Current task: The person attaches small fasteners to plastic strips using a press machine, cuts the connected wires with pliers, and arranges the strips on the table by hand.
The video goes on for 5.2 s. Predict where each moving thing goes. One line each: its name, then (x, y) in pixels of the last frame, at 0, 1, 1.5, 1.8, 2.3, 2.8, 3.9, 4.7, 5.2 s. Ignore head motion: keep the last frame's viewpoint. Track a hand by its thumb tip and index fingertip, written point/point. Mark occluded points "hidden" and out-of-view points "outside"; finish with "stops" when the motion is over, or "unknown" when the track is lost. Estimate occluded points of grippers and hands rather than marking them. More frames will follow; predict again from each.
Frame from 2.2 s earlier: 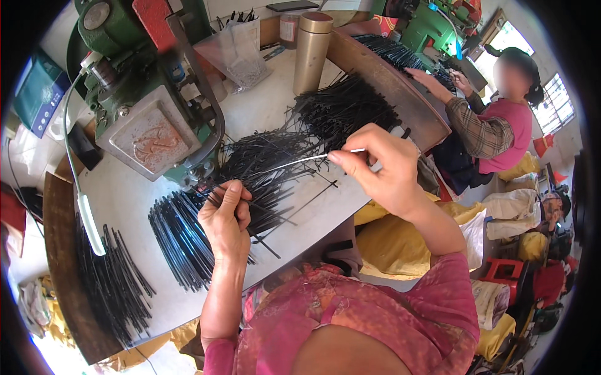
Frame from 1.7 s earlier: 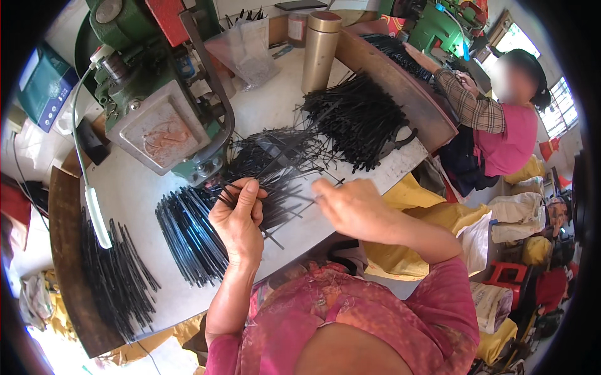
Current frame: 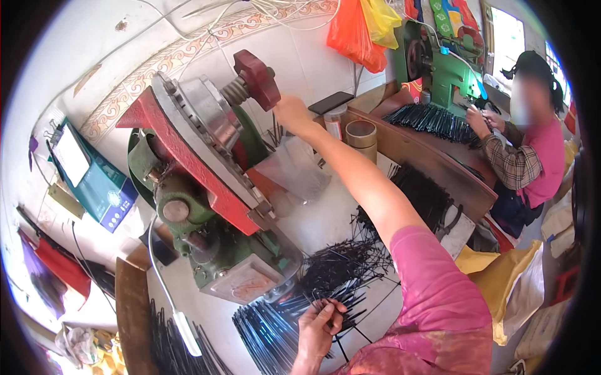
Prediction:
black hinged rib assembly: (329, 323) (332, 308) (317, 317) (315, 328) (307, 339) (272, 333) stops
left hand: (329, 304)/(335, 304) (311, 297)/(318, 292) (293, 320)/(301, 311) (308, 336)/(309, 324) (294, 340)/(300, 337) (269, 343)/(271, 337) (273, 347)/(269, 338) (272, 346)/(266, 337) (268, 349)/(262, 339)
right hand: (276, 99)/(277, 97) (365, 306)/(366, 308) (374, 277)/(373, 272) (369, 290)/(366, 285) (352, 302)/(349, 298) (363, 332)/(352, 329) (361, 349)/(340, 340) (354, 362)/(336, 352) (351, 366)/(333, 355)

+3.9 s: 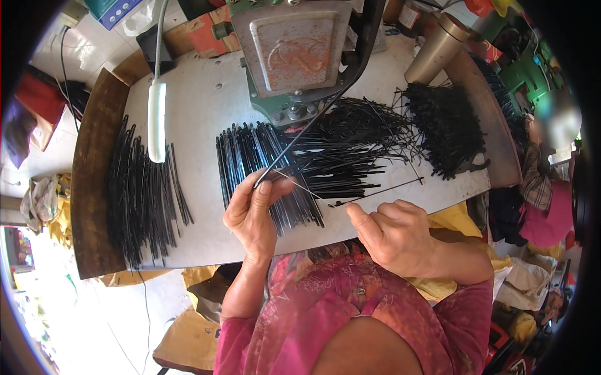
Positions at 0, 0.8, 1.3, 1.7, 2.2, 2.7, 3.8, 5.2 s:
black hinged rib assembly: (280, 161) (280, 159) (276, 162) (274, 160) (274, 158) (274, 152) (351, 171) (350, 162)
black-handled pliers: (474, 165) (474, 165) (474, 165) (474, 165) (474, 165) (474, 165) (474, 165) (462, 164)
left hand: (265, 184)/(265, 169) (263, 182)/(260, 166) (259, 184)/(256, 168) (256, 184)/(253, 167) (257, 181)/(254, 166) (256, 179)/(255, 164) (326, 178)/(331, 172) (336, 183)/(342, 190)
right hand: (372, 230)/(359, 204) (359, 243)/(348, 219) (356, 247)/(346, 221) (355, 243)/(347, 219) (355, 241)/(347, 216) (363, 238)/(354, 214) (397, 135)/(402, 132) (471, 174)/(471, 165)

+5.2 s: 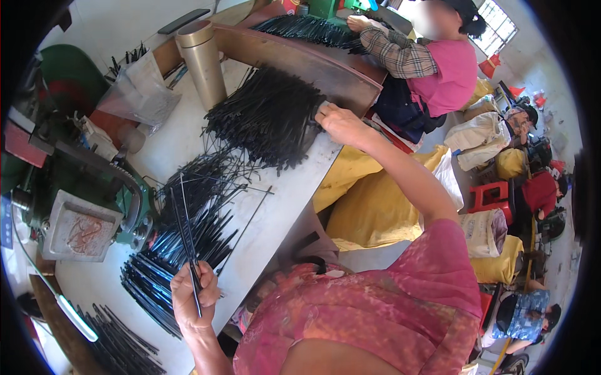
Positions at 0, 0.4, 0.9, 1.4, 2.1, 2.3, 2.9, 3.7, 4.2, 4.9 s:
black hinged rib assembly: (189, 246) (183, 254) (192, 244) (209, 244) (220, 249) (220, 249) (229, 251) (233, 245) (198, 253) (194, 271)
black-handled pliers: (312, 129) (366, 102) (286, 198) (257, 225) (259, 231) (259, 230) (259, 238) (269, 186) (350, 150) (299, 134)
left hand: (189, 273)/(203, 268) (181, 273)/(198, 266) (192, 268)/(206, 261) (202, 266)/(212, 260) (216, 270)/(220, 262) (218, 270)/(221, 262) (224, 269)/(228, 261) (228, 265)/(233, 258) (194, 276)/(201, 271) (188, 286)/(194, 282)
right hand: (330, 126)/(324, 120) (351, 117)/(351, 104) (303, 222)/(293, 210) (280, 229)/(257, 220) (275, 237)/(247, 226) (275, 238)/(248, 225) (270, 246)/(262, 232) (274, 205)/(273, 188) (366, 144)/(353, 133) (318, 128)/(305, 120)

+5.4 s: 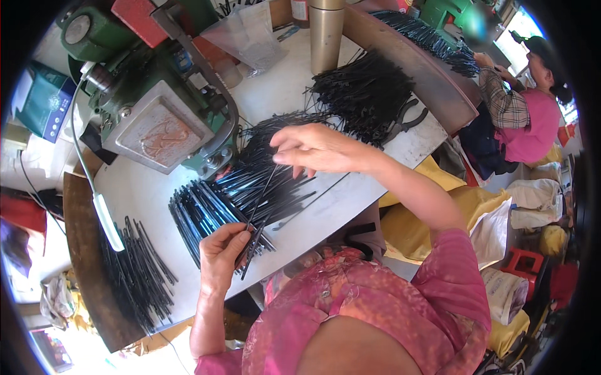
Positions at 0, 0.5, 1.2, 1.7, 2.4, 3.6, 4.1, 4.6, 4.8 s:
black hinged rib assembly: (255, 220) (238, 260) (207, 212) (211, 211) (215, 207) stops
thin black wire rod: hidden hidden (281, 111) (247, 177) (270, 179) (253, 203) (249, 205) (244, 207) (242, 208)
left hand: (245, 233)/(249, 228) (228, 228)/(267, 237) (206, 211)/(210, 217) (213, 191)/(212, 183) (219, 186)/(212, 173) (217, 180)/(216, 186) (218, 179)/(216, 184) (214, 177)/(215, 184) (213, 177)/(215, 184)
right hand: (281, 158)/(278, 151) (241, 219)/(235, 214) (307, 120)/(304, 115) (229, 167)/(230, 163) (222, 162)/(222, 167) (218, 164)/(225, 175) (217, 166)/(222, 176) (214, 165)/(218, 175) (213, 165)/(217, 175)

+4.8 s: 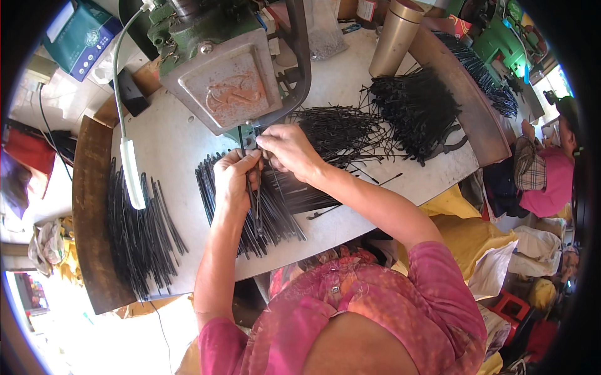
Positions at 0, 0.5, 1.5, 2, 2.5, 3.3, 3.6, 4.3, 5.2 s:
black hinged rib assembly: (252, 185) (255, 185) (171, 224) (171, 230) (163, 232) hidden hidden hidden hidden
thin black wire rod: (280, 189) (282, 189) (187, 243) (178, 235) (182, 239) hidden hidden hidden hidden
thin black wire rod: hidden hidden (320, 111) hidden hidden (308, 111) (313, 111) (281, 170) (271, 152)
short black rib strip: hidden hidden hidden hidden hidden hidden (281, 154) (262, 163) (245, 151)
left hand: (256, 150)/(256, 158) (258, 150)/(258, 157) (181, 214)/(177, 214) (169, 216)/(165, 218) (167, 216)/(165, 211) (206, 188)/(204, 178) (286, 172)/(291, 165) (262, 168)/(258, 154) (244, 157)/(243, 149)
right hand: (259, 138)/(261, 149) (265, 138)/(265, 148) (348, 110)/(345, 116) (349, 115)/(347, 119) (342, 114)/(340, 113) (332, 119)/(325, 117) (339, 117)/(335, 115) (306, 167)/(300, 165) (274, 148)/(269, 145)

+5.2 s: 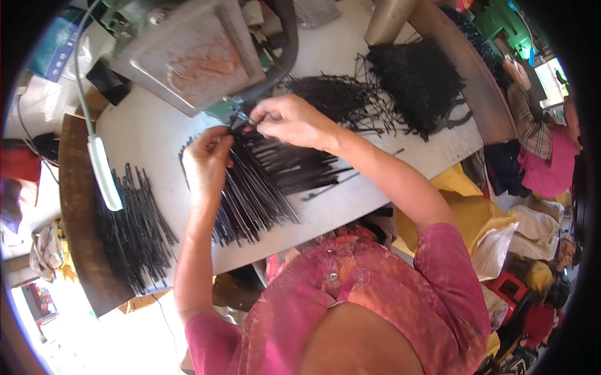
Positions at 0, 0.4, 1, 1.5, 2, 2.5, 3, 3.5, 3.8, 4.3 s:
thin black wire rod: (258, 131) (254, 135) (252, 131) (254, 130) (271, 135) hidden hidden hidden hidden hidden
short black rib strip: (230, 131) (230, 125) (231, 124) (234, 121) (261, 118) (302, 94) (286, 93) (283, 92) (283, 93) (265, 103)
long glossy black rib strip: hidden hidden hidden hidden hidden (192, 158) (230, 136) (229, 137) (229, 137) (218, 146)
left hand: (228, 138)/(228, 130) (228, 135)/(224, 127) (230, 134)/(227, 125) (230, 131)/(228, 123) (191, 166)/(188, 167) (188, 171)/(188, 168) (230, 143)/(228, 127) (231, 145)/(228, 129) (230, 144)/(228, 128) (219, 159)/(218, 156)
right hand: (261, 126)/(256, 123) (258, 120)/(258, 127) (254, 116)/(251, 121) (254, 115)/(253, 122) (259, 111)/(259, 122) (301, 93)/(300, 97) (276, 95)/(274, 93) (271, 94)/(269, 93) (270, 96)/(268, 94) (282, 99)/(281, 99)

